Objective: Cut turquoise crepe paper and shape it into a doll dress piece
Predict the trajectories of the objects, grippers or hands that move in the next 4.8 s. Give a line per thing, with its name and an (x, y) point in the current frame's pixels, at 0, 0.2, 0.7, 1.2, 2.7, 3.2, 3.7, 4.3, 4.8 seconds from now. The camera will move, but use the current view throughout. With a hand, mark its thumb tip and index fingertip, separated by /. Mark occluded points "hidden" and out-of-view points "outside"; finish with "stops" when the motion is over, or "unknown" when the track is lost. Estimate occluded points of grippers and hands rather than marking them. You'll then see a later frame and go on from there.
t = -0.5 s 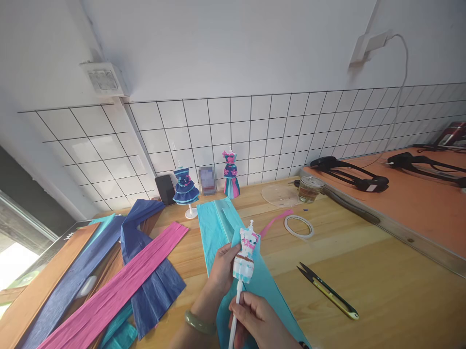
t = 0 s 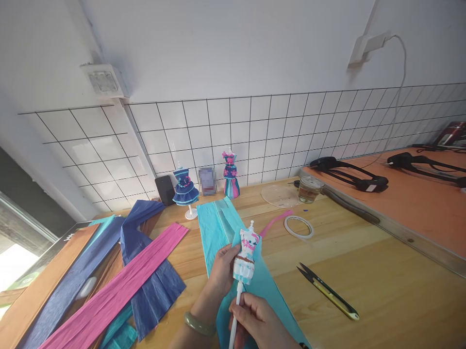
right hand: (230, 300)/(231, 317) (231, 299)/(231, 315) (231, 299)/(231, 315) (232, 299)/(230, 315) (234, 295)/(234, 314) (235, 295)/(235, 314) (235, 295)/(235, 314) (238, 293)/(236, 314) (237, 291)/(236, 312)

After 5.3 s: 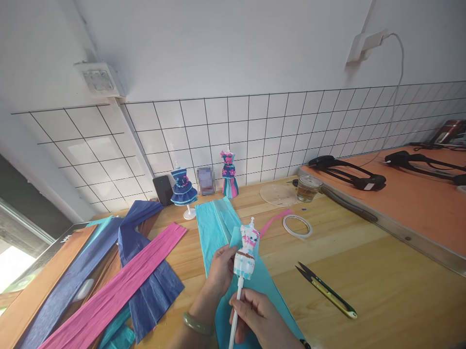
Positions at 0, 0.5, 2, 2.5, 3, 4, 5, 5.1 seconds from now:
white mini dress form on stand: (244, 265) (244, 266) (270, 250) (351, 211) stops
turquoise crepe paper sheet: (232, 238) (232, 238) (239, 244) (242, 247) (243, 247) (244, 249) (251, 269) (253, 269)
left hand: (240, 246)/(237, 257) (241, 246)/(238, 257) (239, 246)/(241, 251) (239, 246)/(243, 249) (241, 246)/(244, 250) (255, 283)/(270, 280) (250, 260)/(250, 255) (249, 260)/(250, 256)
right hand: (234, 294)/(233, 315) (232, 294)/(233, 314) (261, 268)/(258, 280) (335, 229)/(338, 236) (335, 233)/(332, 232) (276, 262)/(273, 262) (298, 272)/(292, 262) (312, 274)/(306, 265)

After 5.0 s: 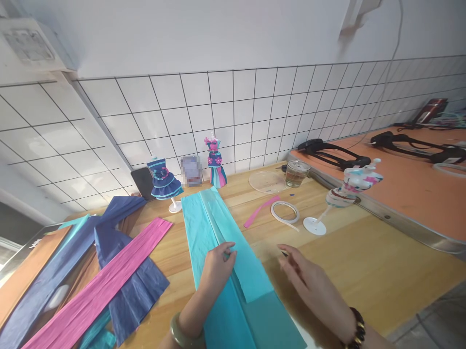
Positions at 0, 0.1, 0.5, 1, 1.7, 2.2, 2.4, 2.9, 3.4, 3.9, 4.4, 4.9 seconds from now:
black and yellow thread snips: (285, 254) (285, 254) (303, 256) (271, 245) (250, 238) (243, 235) (241, 235) (239, 233) (239, 233) (239, 233) stops
right hand: (282, 261)/(278, 250) (297, 262)/(291, 252) (314, 275)/(305, 265) (275, 257)/(268, 247) (258, 251)/(253, 240) (255, 248)/(250, 235) (255, 248)/(249, 235) (259, 249)/(249, 235) (258, 249)/(249, 237) (258, 247)/(249, 234) (255, 246)/(246, 233) (255, 244)/(247, 232)

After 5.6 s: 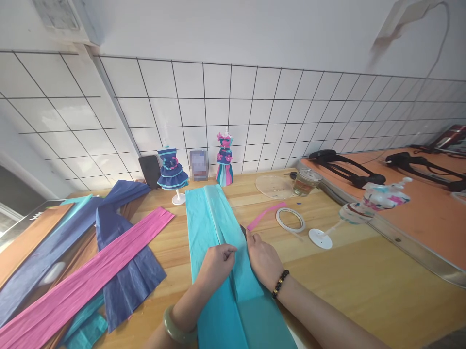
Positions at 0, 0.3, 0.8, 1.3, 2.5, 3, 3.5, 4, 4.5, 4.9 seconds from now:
turquoise crepe paper sheet: (239, 258) (239, 258) (239, 258) (239, 258) (239, 258) (238, 258) (239, 258) (238, 257) (239, 257) (227, 242)
black and yellow thread snips: (244, 231) (244, 231) (242, 228) (242, 228) (240, 222) (239, 220) (239, 220) (236, 217) (236, 216) (234, 213)
right hand: (255, 245)/(248, 232) (256, 245)/(248, 232) (251, 239)/(247, 229) (251, 240)/(245, 230) (250, 235)/(245, 224) (248, 232)/(243, 222) (248, 231)/(243, 221) (244, 226)/(240, 217) (245, 225)/(241, 217) (242, 221)/(238, 214)

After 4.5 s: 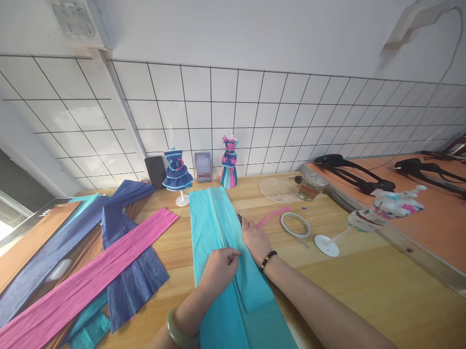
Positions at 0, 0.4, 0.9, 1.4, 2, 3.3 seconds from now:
turquoise crepe paper sheet: (242, 261) (231, 245) (230, 244) (229, 243) (228, 242) (225, 241)
black and yellow thread snips: (240, 219) (238, 216) (238, 215) (237, 212) stops
right hand: (249, 229)/(245, 220) (246, 225)/(242, 217) (247, 225)/(242, 217) (241, 219)/(241, 213) (237, 223)/(239, 217) (234, 221)/(237, 214)

